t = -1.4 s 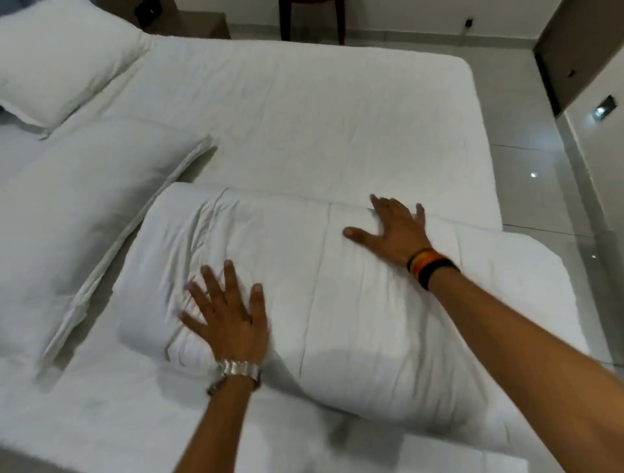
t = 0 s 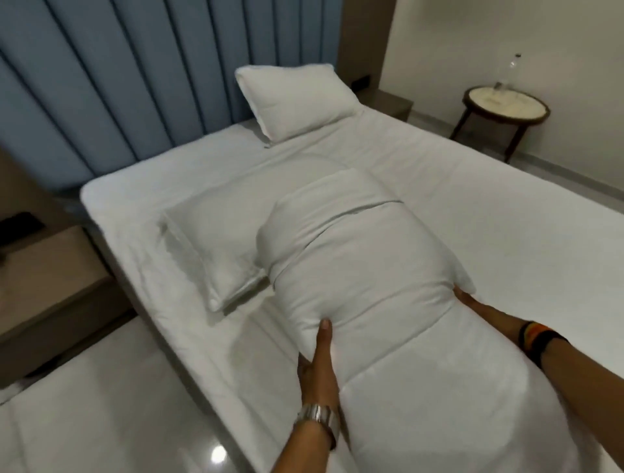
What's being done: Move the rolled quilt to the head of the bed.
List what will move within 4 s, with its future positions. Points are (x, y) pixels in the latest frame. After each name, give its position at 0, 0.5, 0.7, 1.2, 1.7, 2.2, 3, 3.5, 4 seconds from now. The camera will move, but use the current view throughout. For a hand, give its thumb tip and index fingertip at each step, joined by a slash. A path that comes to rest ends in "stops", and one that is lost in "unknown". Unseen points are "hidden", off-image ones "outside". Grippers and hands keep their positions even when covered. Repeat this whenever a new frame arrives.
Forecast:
rolled white quilt: (400, 327) (246, 214) (225, 169) (194, 102) (188, 145) (194, 153) (187, 150) stops
white striped pillow: (244, 215) (244, 215) (244, 215) (244, 215) (244, 215) (244, 215) (298, 255) (291, 203) (221, 158)
left hand: (329, 320)/(313, 336) (142, 130)/(153, 153) (137, 85)/(146, 103) (139, 17)/(149, 35) (153, 128)/(157, 121) (161, 140)/(163, 130) (208, 181)/(214, 189) (189, 74)/(197, 84) (115, 82)/(117, 82)
right hand: (454, 286)/(446, 300) (264, 183)/(274, 198) unknown

